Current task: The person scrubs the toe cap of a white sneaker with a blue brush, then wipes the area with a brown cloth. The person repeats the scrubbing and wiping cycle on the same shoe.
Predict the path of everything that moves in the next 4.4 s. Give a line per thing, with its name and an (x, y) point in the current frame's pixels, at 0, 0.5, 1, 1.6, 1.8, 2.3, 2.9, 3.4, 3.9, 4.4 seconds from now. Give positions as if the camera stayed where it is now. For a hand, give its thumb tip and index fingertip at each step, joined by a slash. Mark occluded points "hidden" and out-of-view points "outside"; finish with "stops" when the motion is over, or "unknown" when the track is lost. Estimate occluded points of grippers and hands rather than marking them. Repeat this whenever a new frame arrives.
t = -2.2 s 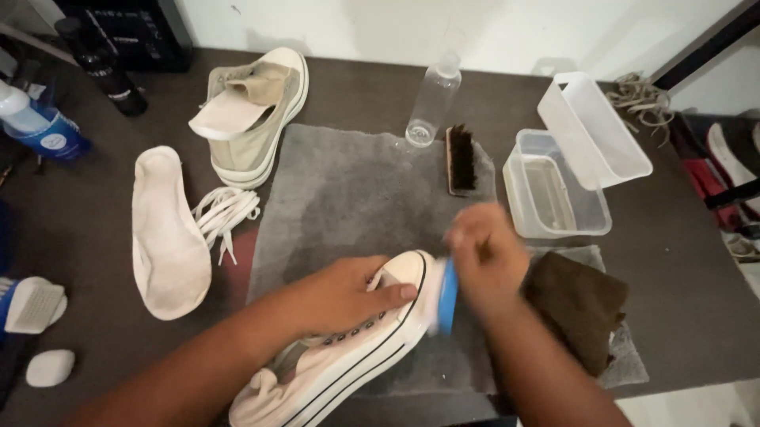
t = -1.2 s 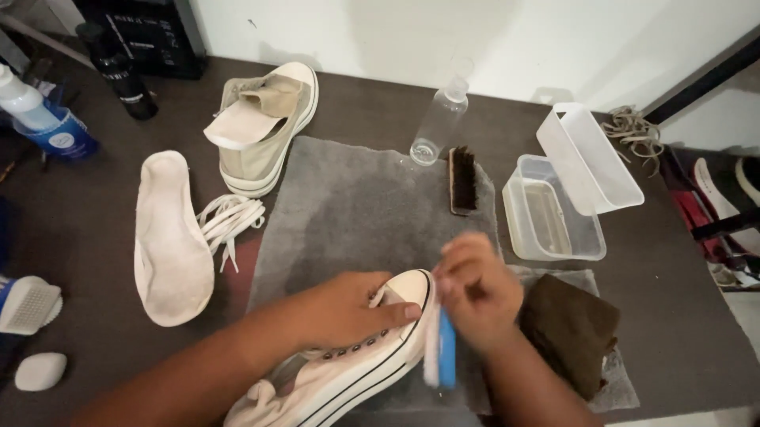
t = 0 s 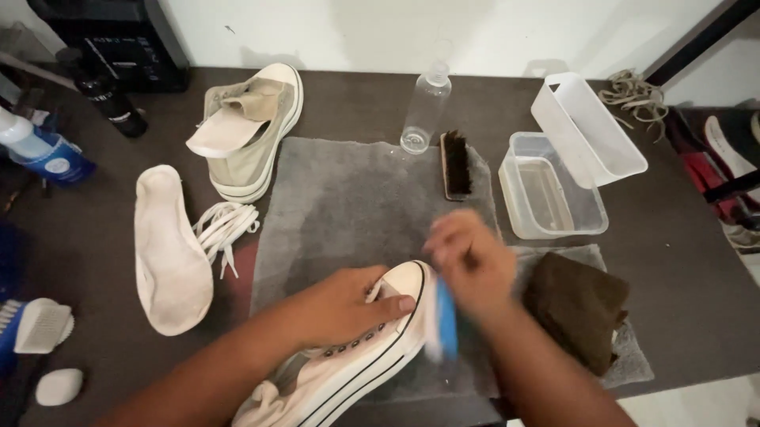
blue scrub brush with red handle: (444, 299) (456, 252) (445, 313) (445, 321) (451, 271) (451, 269) (450, 264) (445, 316) (448, 254) (443, 277)
left hand: (411, 297)/(393, 303) (418, 290)/(398, 301) (412, 302)/(392, 307) (415, 305)/(390, 311) (419, 307)/(383, 311) (418, 305)/(387, 311) (419, 308)/(400, 307) (418, 313)/(409, 308) (420, 311)/(401, 313) (416, 306)/(400, 307)
right hand: (432, 245)/(442, 269) (459, 210)/(469, 232) (429, 276)/(440, 278) (420, 274)/(441, 285) (441, 229)/(449, 244) (442, 224)/(452, 247) (436, 225)/(447, 240) (414, 270)/(434, 279) (442, 218)/(453, 231) (429, 235)/(438, 251)

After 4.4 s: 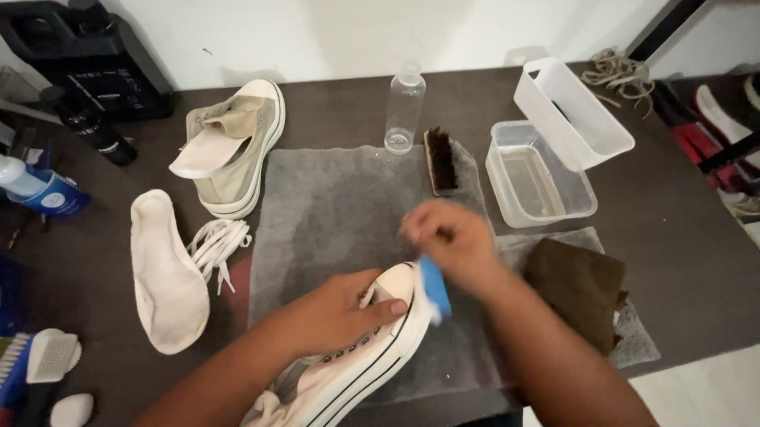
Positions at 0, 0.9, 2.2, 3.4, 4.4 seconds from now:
blue scrub brush with red handle: (430, 273) (439, 280) (437, 251) (436, 246) (471, 239)
left hand: (404, 303)/(391, 306) (404, 304)/(390, 306) (400, 303)/(382, 307) (395, 291)/(392, 301) (389, 285)/(392, 288)
right hand: (412, 232)/(423, 247) (423, 239)/(432, 256) (428, 211)/(439, 227) (429, 209)/(440, 227) (478, 198)/(459, 232)

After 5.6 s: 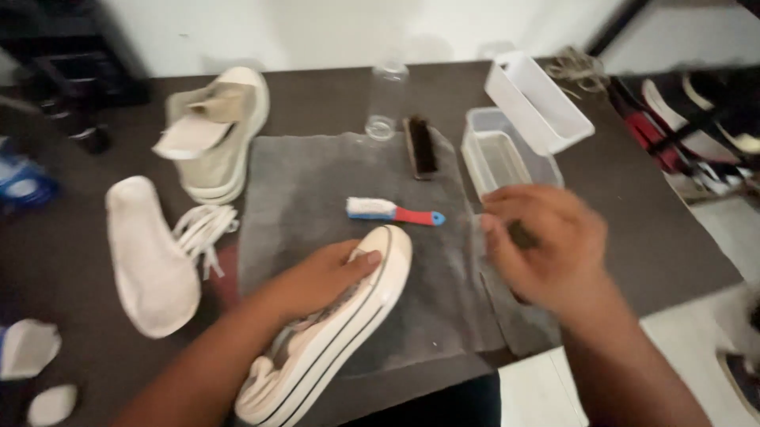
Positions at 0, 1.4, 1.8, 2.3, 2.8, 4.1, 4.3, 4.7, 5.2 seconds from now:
white sneaker with black sole stripes: (327, 330) (319, 335) (315, 335) (316, 333) (313, 329) (324, 317) stops
brown cloth: (525, 237) (523, 244) (411, 194) (400, 227) (399, 293) (511, 281) (620, 265) (584, 254) (536, 257)
left hand: (383, 250)/(384, 255) (373, 256)/(371, 279) (370, 244)/(373, 261) (359, 228)/(368, 260) (355, 231)/(360, 261) (347, 221)/(372, 244) (347, 220)/(374, 238) stops
right hand: (480, 223)/(481, 214) (518, 249)/(519, 194) (440, 225)/(401, 182) (412, 259)/(373, 225) (402, 343)/(373, 309) (526, 290)/(556, 256) (620, 300)/(627, 273) (574, 297)/(570, 255) (493, 265)/(497, 256)

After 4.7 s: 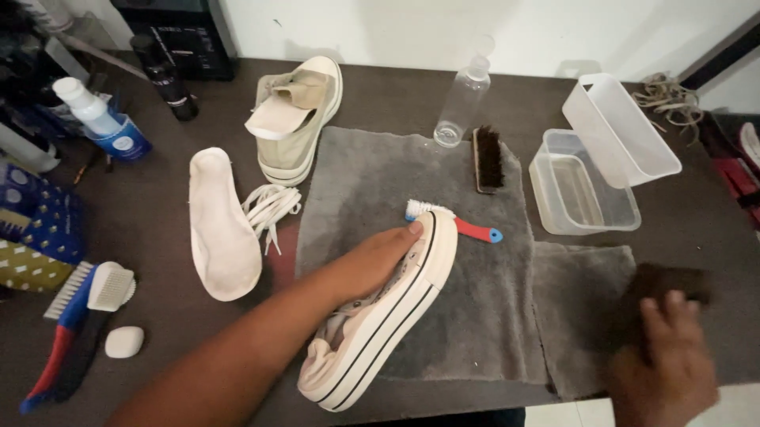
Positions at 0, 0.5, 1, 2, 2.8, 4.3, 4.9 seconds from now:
blue scrub brush with red handle: (455, 222) (455, 222) (450, 217) (497, 220) (470, 273) (474, 278) (474, 271)
brown cloth: (659, 302) (606, 296) (617, 308) stops
left hand: (420, 220)/(438, 243) (421, 222)/(439, 240) (423, 216)/(436, 237) (439, 264)/(420, 265) (446, 262)/(408, 273) (451, 271)/(414, 278) (446, 252)/(423, 271)
right hand: (645, 347)/(650, 302) (565, 297)/(571, 288) (463, 243)/(466, 219) (512, 230)/(506, 214) (459, 263)/(473, 263) (473, 242)/(475, 258) (475, 234)/(479, 247)

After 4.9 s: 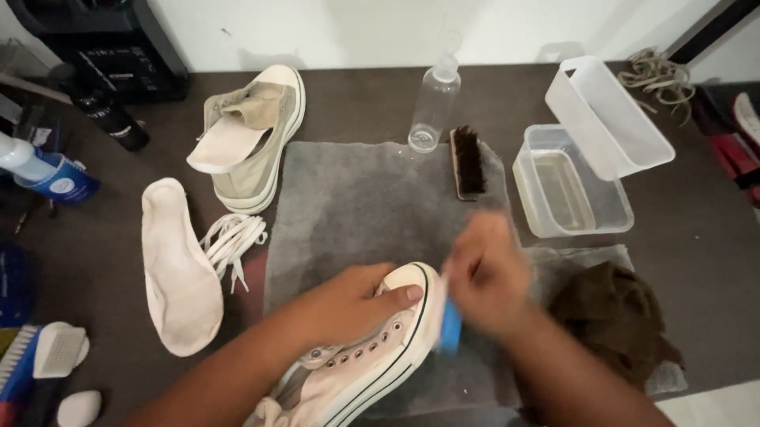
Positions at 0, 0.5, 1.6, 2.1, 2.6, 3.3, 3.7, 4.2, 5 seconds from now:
blue scrub brush with red handle: (450, 310) (461, 275) (446, 330) (453, 270) (455, 252) (451, 297) (454, 311) (449, 298) (458, 252)
right hand: (451, 263)/(458, 274) (465, 235)/(473, 248) (422, 290)/(444, 299) (438, 229)/(451, 245) (443, 219)/(454, 230) (432, 245)/(441, 263) (435, 273)/(439, 280) (426, 250)/(436, 266) (461, 213)/(468, 233)

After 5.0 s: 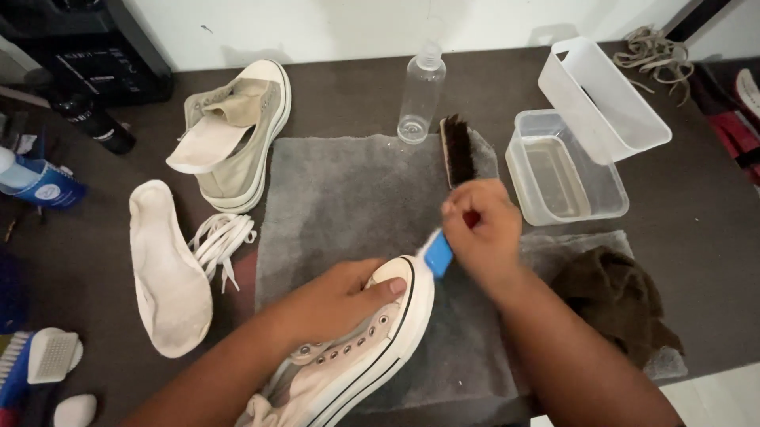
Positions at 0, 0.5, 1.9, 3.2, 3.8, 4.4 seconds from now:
white sneaker with black sole stripes: (344, 351) (339, 351) (336, 353) (325, 359) stops
blue scrub brush with red handle: (445, 243) (440, 309) (441, 272) (405, 349) (415, 334) (419, 328)
right hand: (447, 203)/(456, 223) (419, 267)/(432, 281) (441, 223)/(442, 244) (398, 306)/(422, 318) (426, 276)/(427, 291) (422, 283)/(436, 297)

